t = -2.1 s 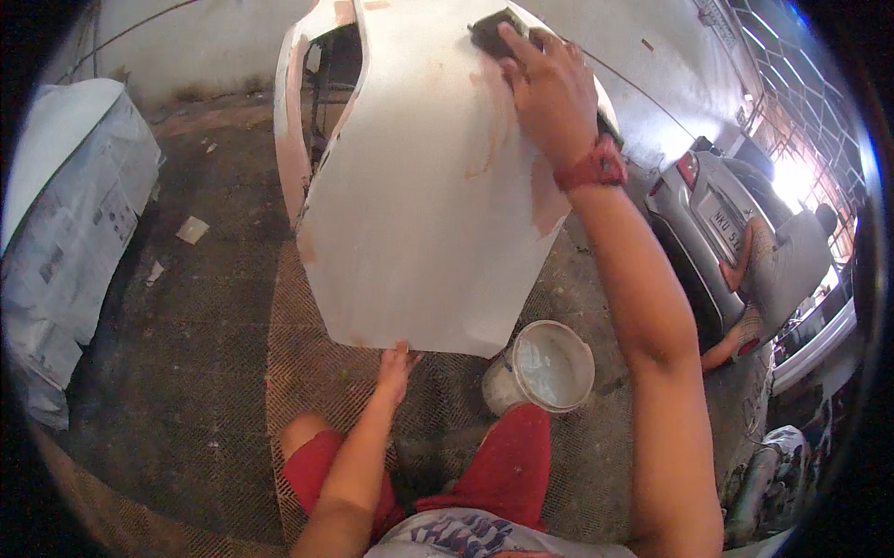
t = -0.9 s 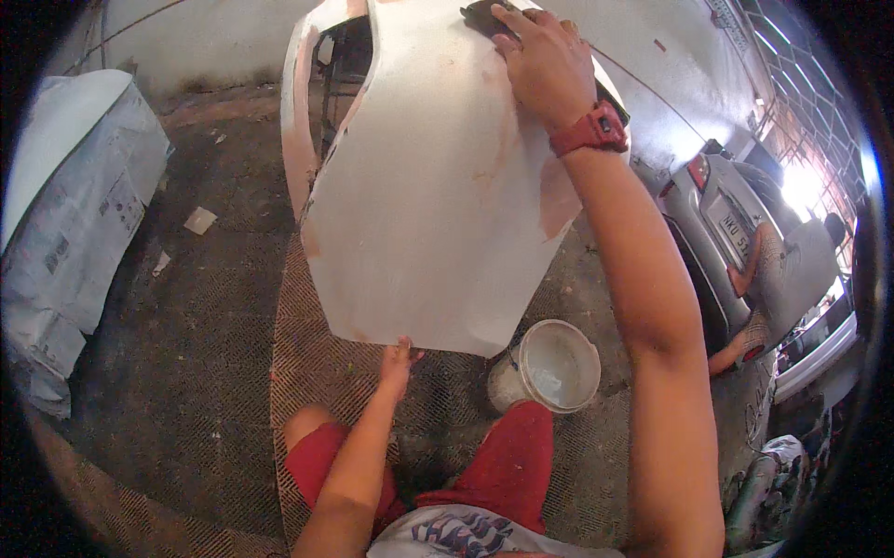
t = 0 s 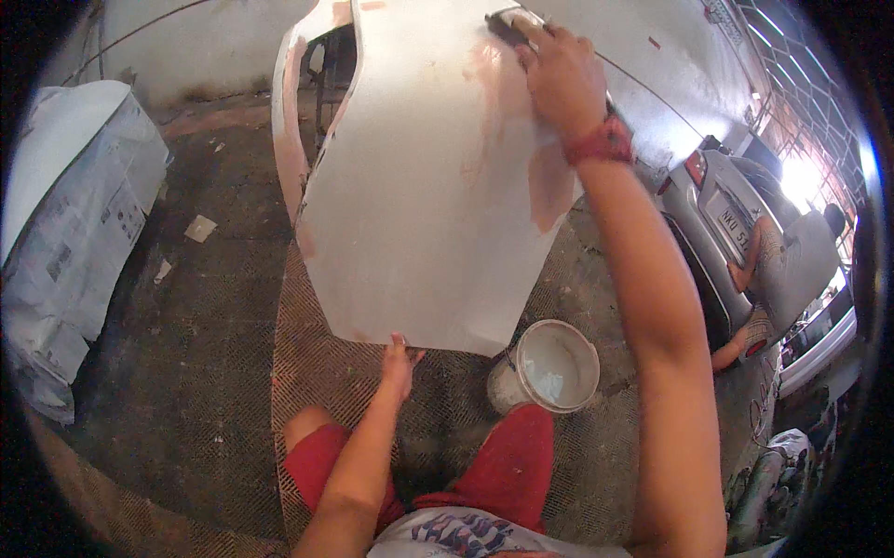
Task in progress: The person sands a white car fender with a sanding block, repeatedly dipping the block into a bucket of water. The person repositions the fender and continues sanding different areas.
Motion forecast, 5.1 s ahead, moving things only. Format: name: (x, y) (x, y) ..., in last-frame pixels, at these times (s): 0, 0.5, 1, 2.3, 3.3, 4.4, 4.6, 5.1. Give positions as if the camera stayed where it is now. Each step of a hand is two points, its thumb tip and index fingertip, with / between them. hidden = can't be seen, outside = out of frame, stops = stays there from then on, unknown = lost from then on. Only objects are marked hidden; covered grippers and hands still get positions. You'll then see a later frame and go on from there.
black sanding block: (548, 63) (548, 81) (536, 117) (573, 144) (544, 114) (500, 87) (514, 60) (519, 38)
left hand: (393, 329)/(410, 328) (388, 328)/(406, 330) (380, 330)/(401, 336) (381, 338)/(395, 342) (383, 336)/(399, 343) (383, 334)/(401, 340) (389, 337)/(406, 345) (394, 338)/(411, 348)
right hand: (525, 62)/(517, 32) (529, 83)/(523, 49) (522, 123)/(510, 81) (560, 124)/(565, 90) (524, 118)/(513, 73) (465, 87)/(452, 47) (468, 73)/(456, 33) (485, 51)/(473, 13)

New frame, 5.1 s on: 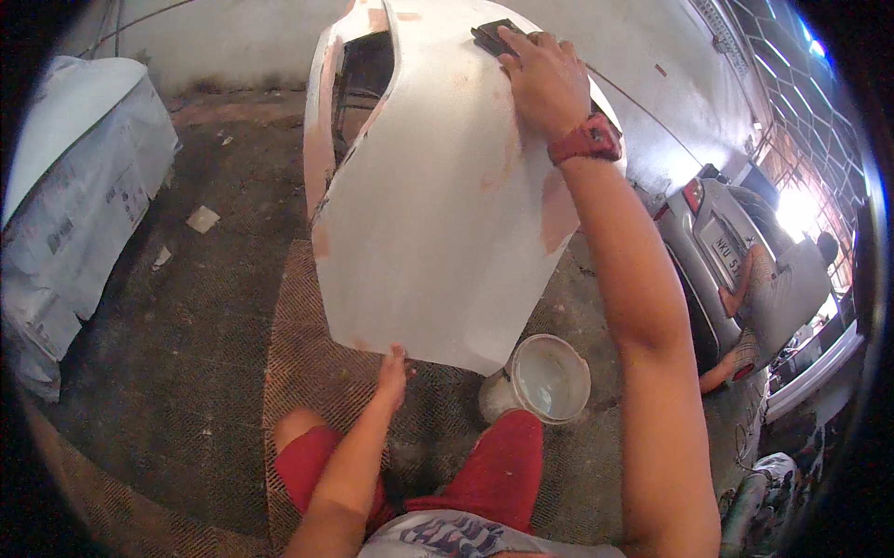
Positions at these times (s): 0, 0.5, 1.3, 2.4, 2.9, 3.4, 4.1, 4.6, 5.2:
black sanding block: (538, 67) (546, 94) (538, 265) (516, 398) (630, 309) (583, 46) (600, 335) (550, 392) (550, 398)
left hand: (390, 340)/(405, 351) (384, 339)/(400, 348) (365, 337)/(382, 340) (379, 399)/(365, 385) (491, 199)/(513, 157) (540, 147)/(563, 112) (504, 151)/(530, 90) (472, 210)/(518, 158) (526, 154)/(554, 91)
right hand: (506, 76)/(499, 40) (517, 103)/(510, 62) (526, 276)/(516, 252) (509, 404)/(503, 393) (620, 316)/(623, 292) (605, 44)/(594, 37) (592, 336)/(593, 313) (539, 400)/(544, 383) (537, 402)/(541, 387)

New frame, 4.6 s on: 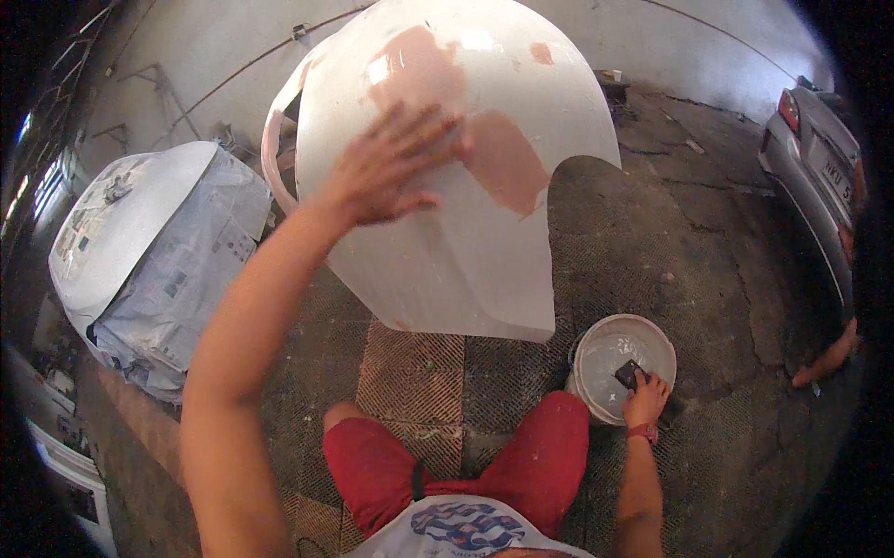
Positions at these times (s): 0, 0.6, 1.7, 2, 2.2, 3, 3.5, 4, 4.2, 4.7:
black sanding block: (644, 385) (644, 391) (627, 368) (694, 309) (763, 177) (644, 24) (646, 366) (640, 385) stops
left hand: (435, 198)/(459, 129) (466, 121)/(454, 41) (424, 250)/(448, 193) (429, 108)/(420, 46) (436, 48)/(421, 14) (442, 114)/(440, 50) (439, 261)/(471, 211) (418, 69)/(405, 25) (433, 56)/(408, 13) (483, 207)/(477, 129)
right hand: (630, 394)/(638, 373) (629, 396)/(636, 379) (613, 380)/(609, 359) (684, 321)/(686, 288) (744, 189)/(730, 152) (636, 16)/outside (636, 376)/(634, 348) (626, 392)/(632, 374) stops

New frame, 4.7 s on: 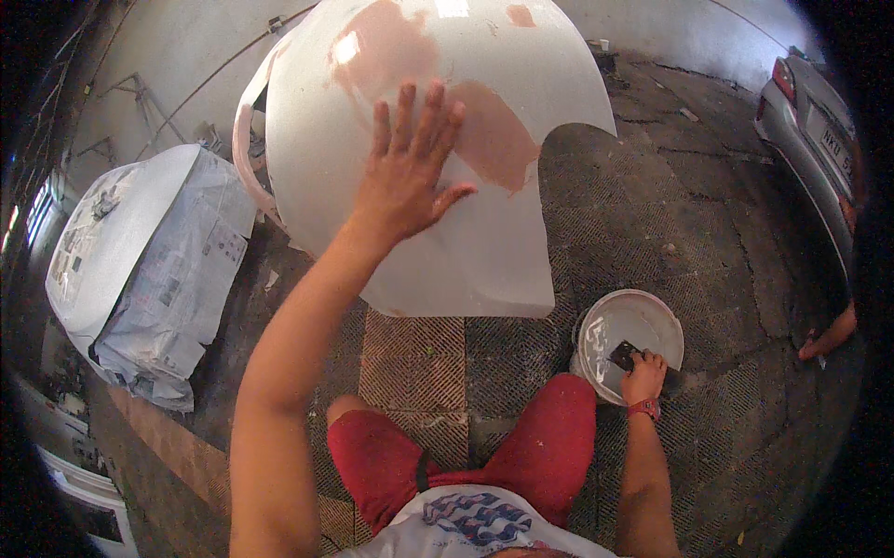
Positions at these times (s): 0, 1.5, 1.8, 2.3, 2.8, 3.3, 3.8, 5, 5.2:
black sanding block: (643, 367) (647, 370) (646, 371) (648, 371) (623, 362) (626, 360) (690, 60) (440, 14) (440, 58)
left hand: (474, 188)/(462, 104) (437, 62)/(368, 9) (457, 91)/(377, 24) (479, 140)/(401, 62) (478, 368)/(464, 323) (443, 377)/(439, 368) (427, 316)/(440, 317) (443, 310)/(466, 309) (444, 311)/(463, 312)
right hand: (630, 374)/(635, 356) (632, 377)/(636, 359) (632, 378)/(636, 359) (634, 378)/(637, 359) (608, 367)/(605, 346) (626, 371)/(620, 360) (687, 90)/(662, 37) (427, 30)/outside (435, 63)/(391, 22)

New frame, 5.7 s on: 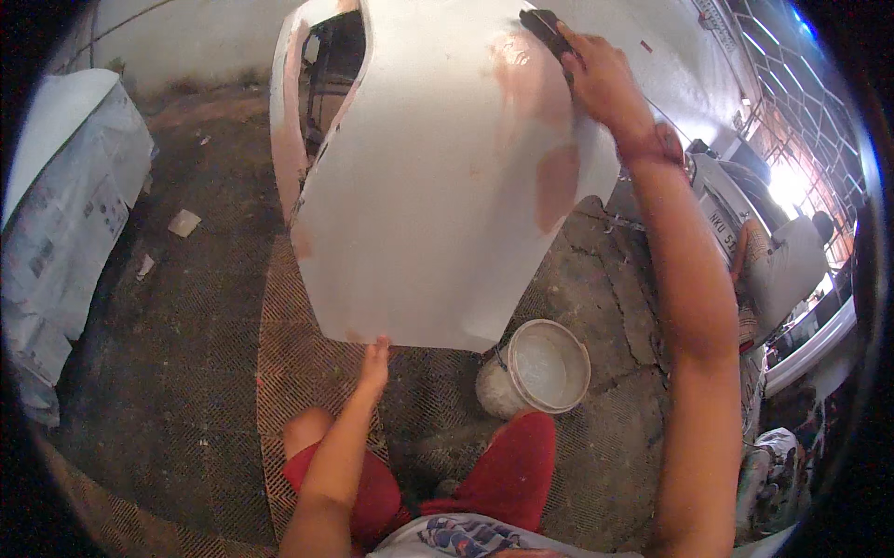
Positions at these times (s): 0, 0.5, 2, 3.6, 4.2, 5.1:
black sanding block: (576, 59) (539, 39) (544, 174) (582, 128) (570, 119) (574, 40)
left hand: (380, 333)/(384, 336) (376, 331)/(377, 335) (375, 335)/(375, 338) (391, 335)/(402, 340) (388, 330)/(396, 340) (408, 336)/(416, 349)
right hand: (563, 65)/(553, 28) (536, 60)/(522, 14) (534, 176)/(543, 129) (557, 126)/(580, 90) (554, 109)/(566, 77) (549, 36)/(542, 13)

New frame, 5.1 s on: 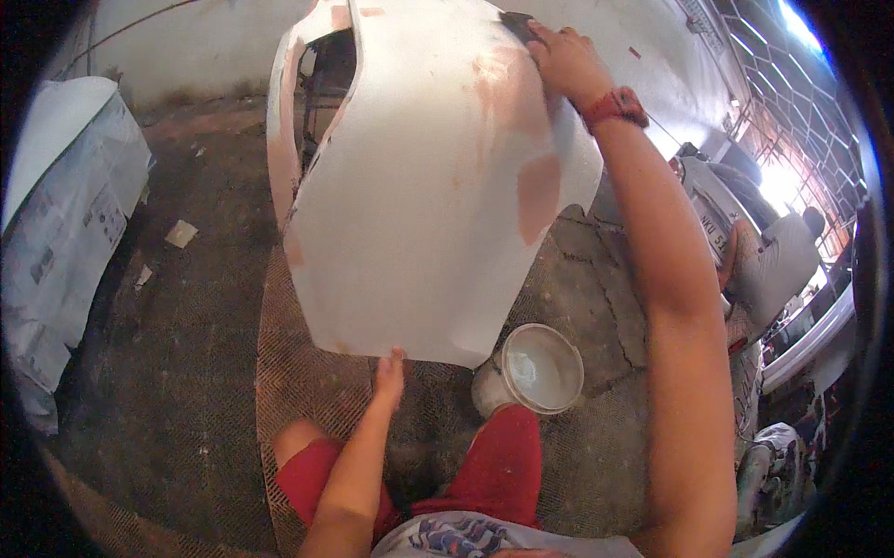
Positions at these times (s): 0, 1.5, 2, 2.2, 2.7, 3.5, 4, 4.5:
black sanding block: (552, 53) (497, 130) (491, 129) (492, 105) (547, 347) (520, 392) (628, 264) hidden
left hand: (397, 346)/(405, 358) (376, 341)/(386, 348) (377, 341)/(385, 348) (375, 339)/(385, 344) (372, 346)/(376, 346) (400, 380)/(387, 361) (528, 153)/(554, 116) (498, 263)/(525, 228)
right hand: (527, 51)/(521, 27) (457, 120)/(455, 76) (465, 137)/(455, 86) (470, 111)/(464, 58) (533, 353)/(542, 328) (501, 391)/(496, 384) (636, 271)/(622, 247) (618, 171)/(641, 140)

